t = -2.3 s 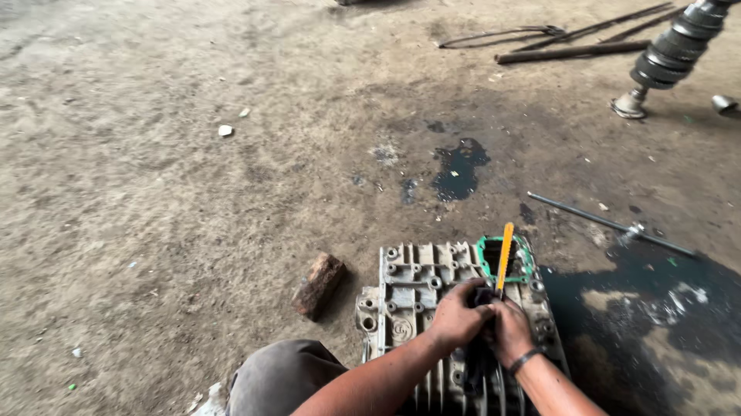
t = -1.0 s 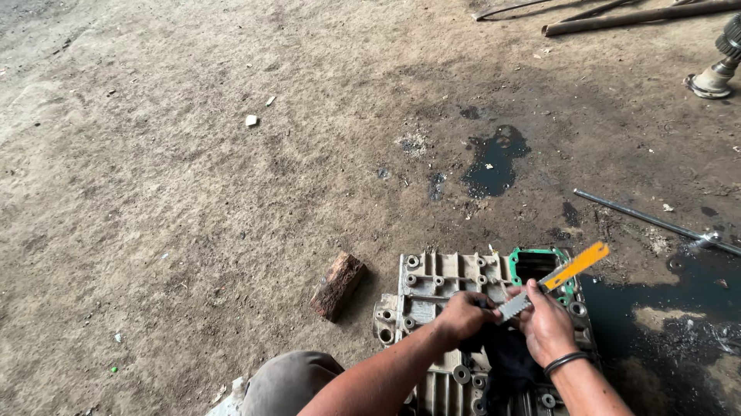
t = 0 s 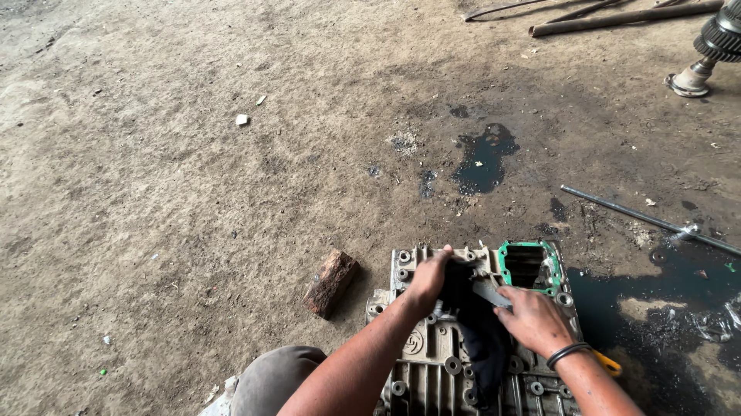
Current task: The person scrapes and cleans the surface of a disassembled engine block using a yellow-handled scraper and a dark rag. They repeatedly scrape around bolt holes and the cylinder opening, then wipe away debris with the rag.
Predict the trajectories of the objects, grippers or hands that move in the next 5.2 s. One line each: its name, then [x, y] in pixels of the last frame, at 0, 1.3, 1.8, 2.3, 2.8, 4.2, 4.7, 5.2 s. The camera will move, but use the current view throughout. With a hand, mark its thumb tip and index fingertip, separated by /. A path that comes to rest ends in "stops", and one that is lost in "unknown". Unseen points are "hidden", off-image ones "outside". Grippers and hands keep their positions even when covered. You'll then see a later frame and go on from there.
yellow and steel scraper blade: [505, 300] [489, 309] [503, 292] [493, 286] [490, 275] [498, 258] [526, 271] [564, 287]
dark rag: [478, 324] [455, 335] [438, 326] [444, 330] [440, 324] [420, 311] [442, 289] [429, 332]
left hand: [445, 249]/[460, 260] [450, 293]/[436, 294] [469, 334]/[460, 284] [462, 326]/[462, 286] [461, 324]/[460, 288] [456, 318]/[458, 301] [479, 305]/[482, 288] [448, 319]/[448, 295]
right hand: [496, 310]/[500, 292] [488, 322]/[488, 294] [503, 305]/[503, 278] [493, 294]/[487, 280] [500, 286]/[486, 275] [481, 279]/[481, 264] [453, 272]/[464, 259] [483, 268]/[489, 255]

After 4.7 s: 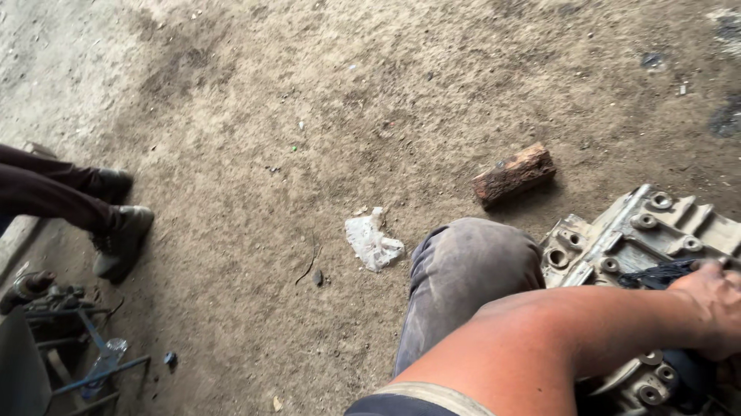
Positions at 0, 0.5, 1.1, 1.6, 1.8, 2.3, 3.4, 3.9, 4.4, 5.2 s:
dark rag: [666, 289] [638, 324] [650, 314] [651, 312] [650, 312] [657, 322] [678, 328] [681, 330] [681, 330] [668, 314]
left hand: [719, 340]/[736, 326] [685, 331]/[699, 305] [689, 331]/[716, 304] [685, 329]/[706, 304] [686, 332]/[712, 305] [707, 347]/[719, 324] [723, 350]/[738, 323] [724, 346]/[735, 323] [728, 345]/[736, 325] [721, 330]/outside
right hand: [697, 282]/[723, 278] outside outside outside outside outside outside outside outside outside

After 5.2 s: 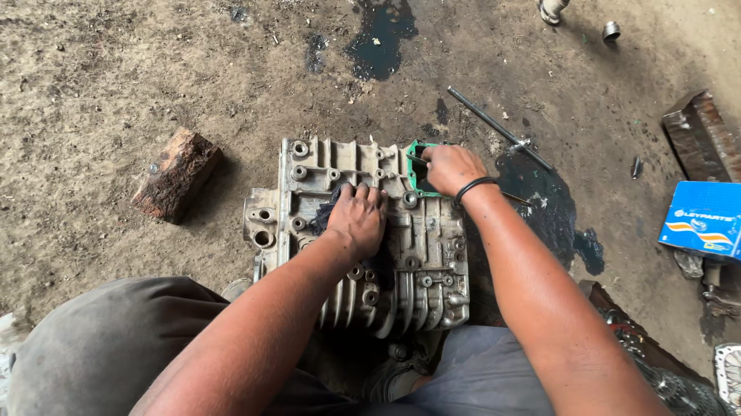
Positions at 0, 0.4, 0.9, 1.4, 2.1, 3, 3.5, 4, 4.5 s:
yellow and steel scraper blade: [475, 183] [449, 163] [471, 98] [498, 118] [512, 219] [439, 250] [441, 255] [484, 213] [461, 180]
dark rag: [347, 226] [358, 234] [360, 219] [360, 215] [320, 233] [351, 240] [330, 260] [317, 258] [325, 240]
left hand: [374, 221]/[381, 193] [384, 232]/[384, 185] [382, 227]/[378, 182] [380, 225]/[378, 181] [368, 240]/[367, 214] [354, 251]/[340, 235] [362, 258]/[356, 239] [376, 268]/[367, 247] [382, 258]/[373, 241]
right hand: [436, 169]/[423, 159] [437, 129]/[429, 120] [453, 93]/[444, 101] [447, 127]/[444, 129] [470, 222]/[468, 223] [432, 275]/[429, 280] [440, 278]/[436, 280] [449, 212]/[446, 200] [430, 201]/[425, 197]

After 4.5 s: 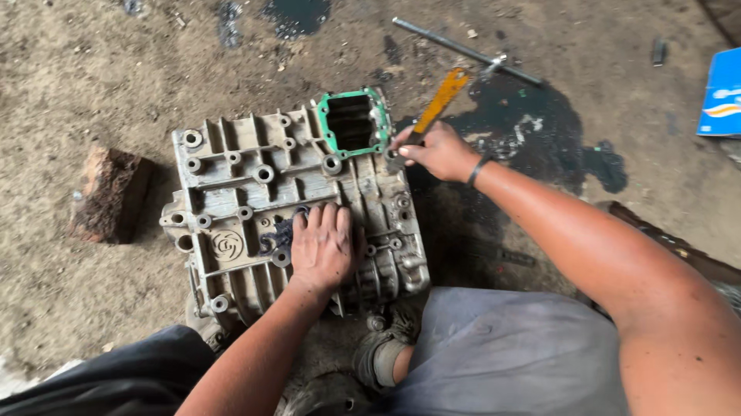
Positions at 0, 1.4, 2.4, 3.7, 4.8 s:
yellow and steel scraper blade: [432, 112] [459, 83] [443, 96] [425, 108] [425, 109]
dark rag: [289, 235] [298, 235] [278, 242] stops
right hand: [403, 149]/[397, 146] [405, 135]/[413, 149] [396, 143]/[402, 158] [392, 147]/[405, 164] [394, 147]/[408, 164]

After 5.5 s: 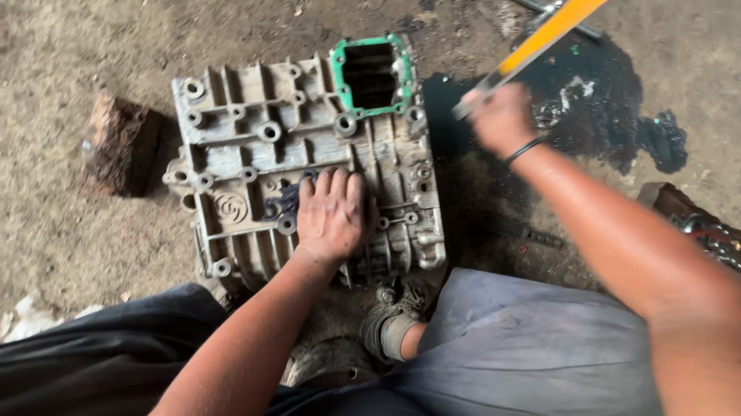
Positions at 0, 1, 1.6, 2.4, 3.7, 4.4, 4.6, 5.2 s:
yellow and steel scraper blade: [530, 51] [453, 58] [461, 64] [456, 66] [458, 74] [457, 70] [460, 87] [461, 79]
right hand: [461, 103]/[463, 115] [428, 108]/[435, 119] [430, 121]/[437, 131] [431, 114]/[437, 124] [432, 120]/[448, 138] [430, 118]/[442, 131] [427, 139]/[452, 157] [430, 136]/[455, 154]

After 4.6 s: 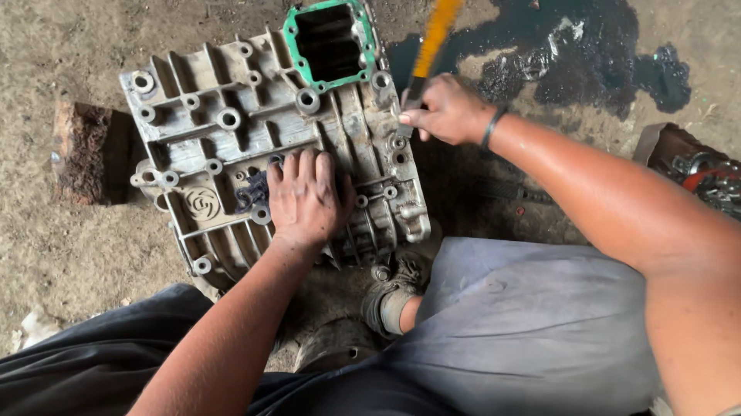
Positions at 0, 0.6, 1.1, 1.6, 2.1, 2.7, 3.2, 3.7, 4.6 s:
yellow and steel scraper blade: [428, 52] [429, 43] [439, 50] [438, 44] [456, 43] [456, 42] [449, 44] [435, 130] [467, 149]
dark rag: [259, 191] [260, 194] [262, 195] [261, 195] [260, 196] [261, 193] [264, 192] [269, 177] [263, 190]
right hand: [400, 112]/[429, 129] [404, 109]/[433, 125] [404, 113]/[424, 126] [403, 106]/[429, 125] [405, 100]/[418, 115] [401, 96]/[414, 112] [398, 105]/[416, 114] [385, 127]/[396, 122] [393, 130]/[406, 129]

